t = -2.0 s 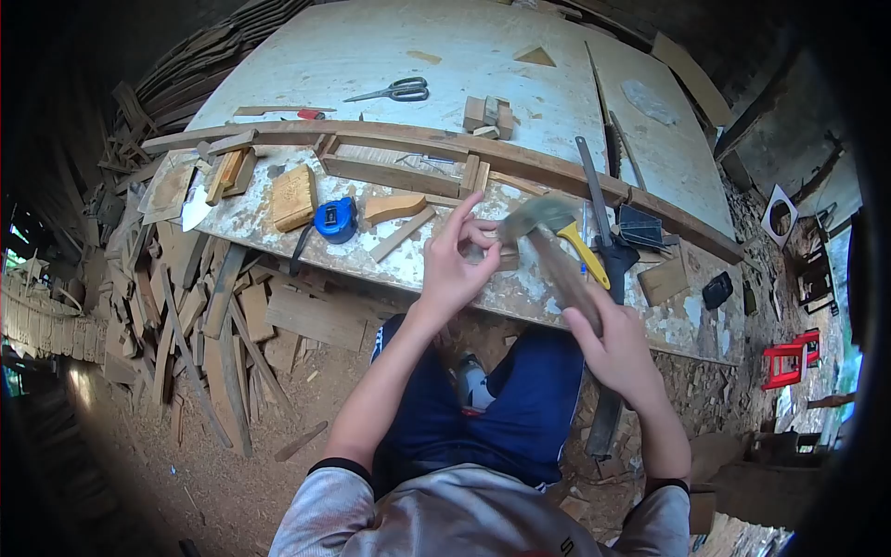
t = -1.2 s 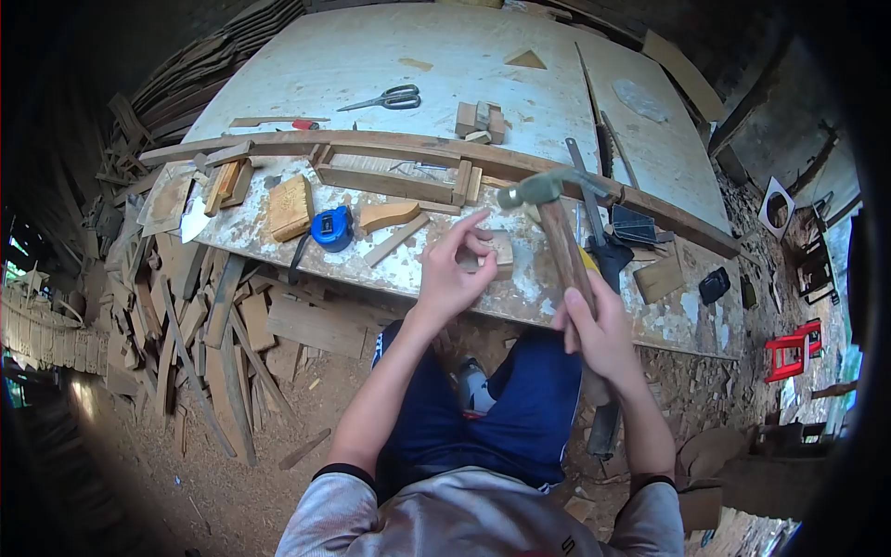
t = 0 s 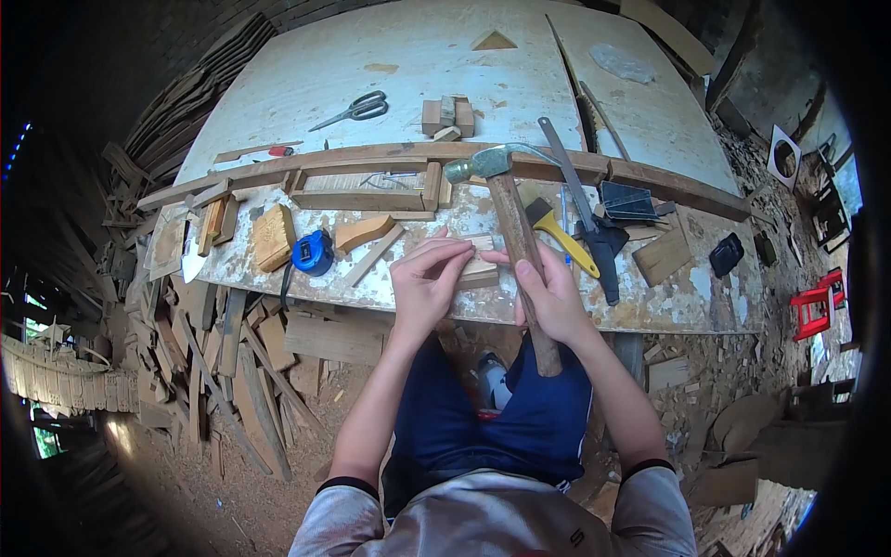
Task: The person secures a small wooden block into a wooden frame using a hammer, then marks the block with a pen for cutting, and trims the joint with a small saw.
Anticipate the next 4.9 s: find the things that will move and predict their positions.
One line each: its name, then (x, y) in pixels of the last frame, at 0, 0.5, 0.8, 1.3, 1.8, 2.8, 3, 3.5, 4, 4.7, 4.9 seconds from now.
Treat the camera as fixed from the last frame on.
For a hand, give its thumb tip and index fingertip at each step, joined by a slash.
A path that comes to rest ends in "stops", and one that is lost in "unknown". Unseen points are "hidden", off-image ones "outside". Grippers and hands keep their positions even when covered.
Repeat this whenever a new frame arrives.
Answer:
claw hammer with wooden handle: (515, 230) (514, 230) (515, 229) (554, 220) (537, 244) (531, 255) (560, 224) (548, 250) (532, 260) (535, 253) (544, 230)
left hand: (463, 252)/(467, 243) (465, 254)/(469, 243) (468, 256)/(472, 244) (467, 258)/(453, 222) (465, 259)/(448, 216) (465, 260)/(450, 217) (466, 262)/(451, 219) (497, 280)/(434, 196) (496, 284)/(420, 192) (500, 283)/(435, 195) (488, 268)/(468, 231)
right hand: (521, 256)/(504, 242) (520, 258)/(503, 240) (520, 258)/(503, 242) (563, 269)/(563, 250) (557, 293)/(564, 262) (561, 291)/(564, 267) (570, 283)/(575, 259) (572, 293)/(575, 265) (561, 300)/(567, 271) (562, 292)/(564, 269) (553, 255)/(536, 247)

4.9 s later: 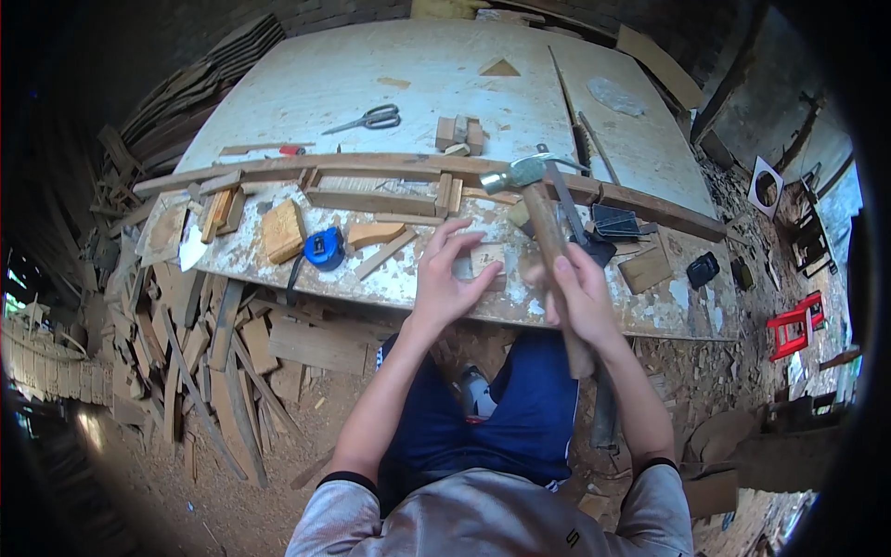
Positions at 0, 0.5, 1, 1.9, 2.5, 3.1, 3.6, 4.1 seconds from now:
claw hammer with wooden handle: (548, 237) (524, 236) (524, 241) (543, 239) (589, 290) (551, 318) (523, 329) (527, 327)
small wooden block: (483, 263) (491, 263) (495, 261) (499, 266) (467, 272) (463, 282) (460, 288) (466, 295)
small metal nail: (484, 258) (484, 258) (484, 258) (484, 258) (475, 273) (465, 289) hidden hidden
left hand: (496, 270)/(481, 235) (492, 261)/(484, 252) (503, 249)/(491, 239) (517, 266)/(497, 218) (493, 298)/(459, 219) (466, 275)/(465, 232) (473, 287)/(471, 249) (485, 309)/(491, 258)
right hand: (557, 257)/(540, 251) (535, 256)/(516, 245) (531, 263)/(515, 257) (556, 259)/(532, 255) (603, 318)/(562, 304) (543, 318)/(533, 315) (513, 338)/(517, 324) (517, 340)/(532, 325)

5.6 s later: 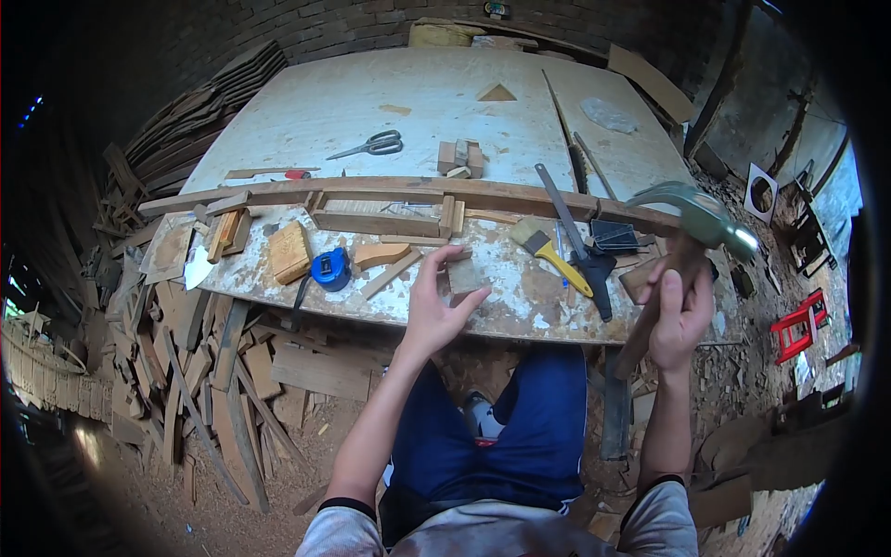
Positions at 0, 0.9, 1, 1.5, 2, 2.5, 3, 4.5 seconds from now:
claw hammer with wooden handle: (675, 272) (693, 284) (690, 279) (637, 253) (566, 280) stops
small wooden block: (459, 277) (471, 272) (473, 272) (480, 273) (490, 281) stops
left hand: (481, 292)/(458, 250) (480, 287)/(448, 252) (480, 288)/(450, 250) (485, 292)/(451, 247) (480, 298)/(467, 288) (487, 315)/(478, 308) (491, 299)/(485, 294) (469, 265)/(466, 257)
right hand: (670, 272)/(666, 244) (693, 281)/(688, 262) (684, 279)/(674, 262) (627, 265)/(609, 247) (558, 288)/(548, 280) (558, 290)/(552, 283) (561, 288)/(553, 284) (560, 282)/(551, 281)

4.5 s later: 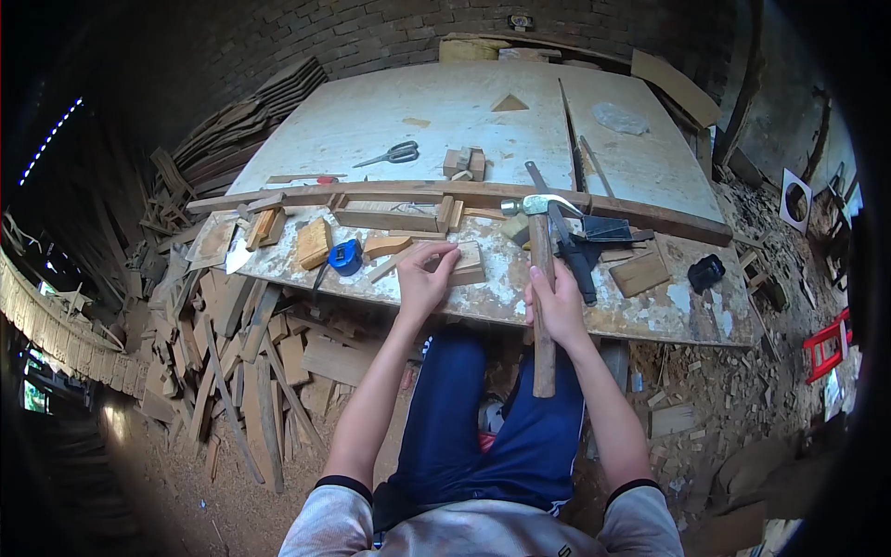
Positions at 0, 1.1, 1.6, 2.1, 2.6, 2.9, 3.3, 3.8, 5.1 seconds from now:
claw hammer with wooden handle: (542, 267) (539, 262) (534, 260) (534, 262) (533, 262) (534, 261) (530, 252) (516, 254) (528, 250)
left hand: (454, 252)/(452, 246) (472, 255)/(474, 247) (471, 257)/(474, 247) (471, 258)/(474, 250) (471, 258)/(474, 251) (471, 257)/(474, 245) (473, 259)/(470, 229) (469, 257)/(468, 225) (481, 260)/(470, 208)
right hand: (532, 267)/(527, 267) (530, 271)/(525, 267) (526, 272)/(522, 267) (526, 274)/(522, 268) (523, 274)/(520, 268) (524, 277)/(522, 267) (527, 279)/(534, 255) (524, 276)/(527, 251) (535, 273)/(542, 251)

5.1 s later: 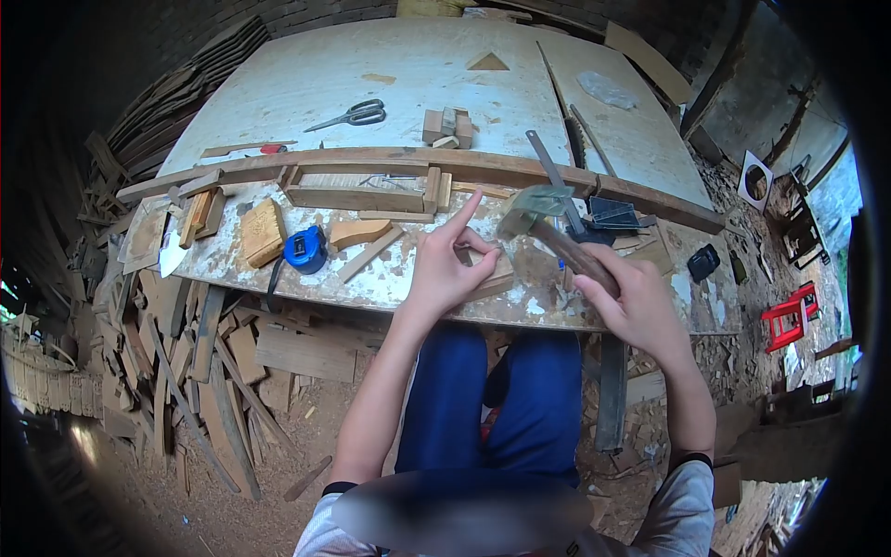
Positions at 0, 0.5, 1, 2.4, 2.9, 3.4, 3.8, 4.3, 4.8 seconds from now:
claw hammer with wooden handle: (568, 251) (564, 257) (564, 258) (561, 301) (563, 300) (567, 263) (575, 250) (592, 244) (599, 232)
left hand: (492, 255)/(479, 188) (492, 257)/(482, 195) (494, 256)/(482, 200) (505, 251)/(500, 245) (493, 267)/(490, 245) (493, 304)/(489, 272) stops
right hand: (581, 282)/(584, 252) (578, 285)/(580, 259) (575, 289)/(577, 261) (569, 331)/(578, 303) (569, 332)/(576, 302) (581, 289)/(585, 259) (585, 280)/(586, 256) (600, 266)/(602, 242) (604, 267)/(608, 240)

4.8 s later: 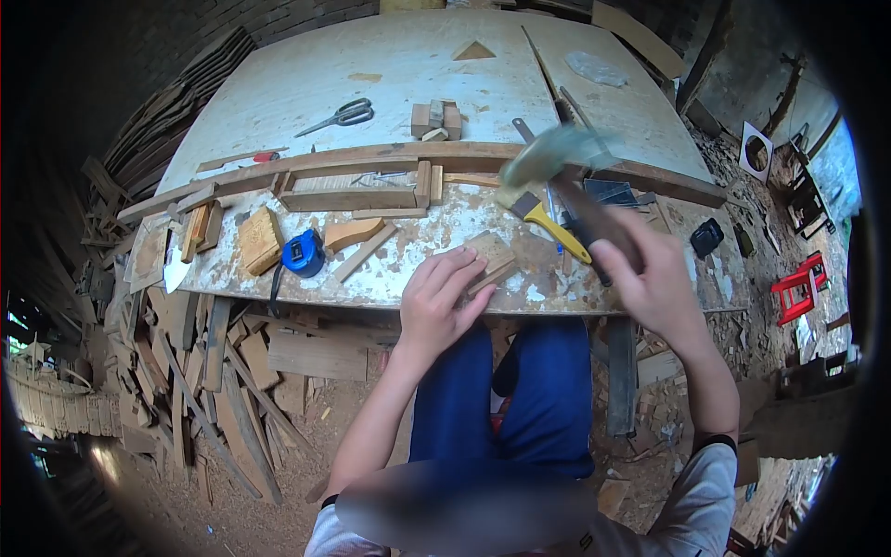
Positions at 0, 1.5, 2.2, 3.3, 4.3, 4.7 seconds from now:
claw hammer with wooden handle: (590, 213) (534, 234) (553, 232) (590, 234) (584, 231) (587, 242)
left hand: (487, 288)/(480, 265) (496, 273)/(494, 245) (502, 274)/(491, 230) (503, 299)/(468, 212) (500, 296)/(467, 210) (500, 297)/(471, 217)
right hand: (597, 249)/(600, 221) (539, 245)/(523, 234) (570, 240)/(544, 247) (510, 252)/(534, 231) (514, 243)/(545, 234) (524, 252)/(557, 240)

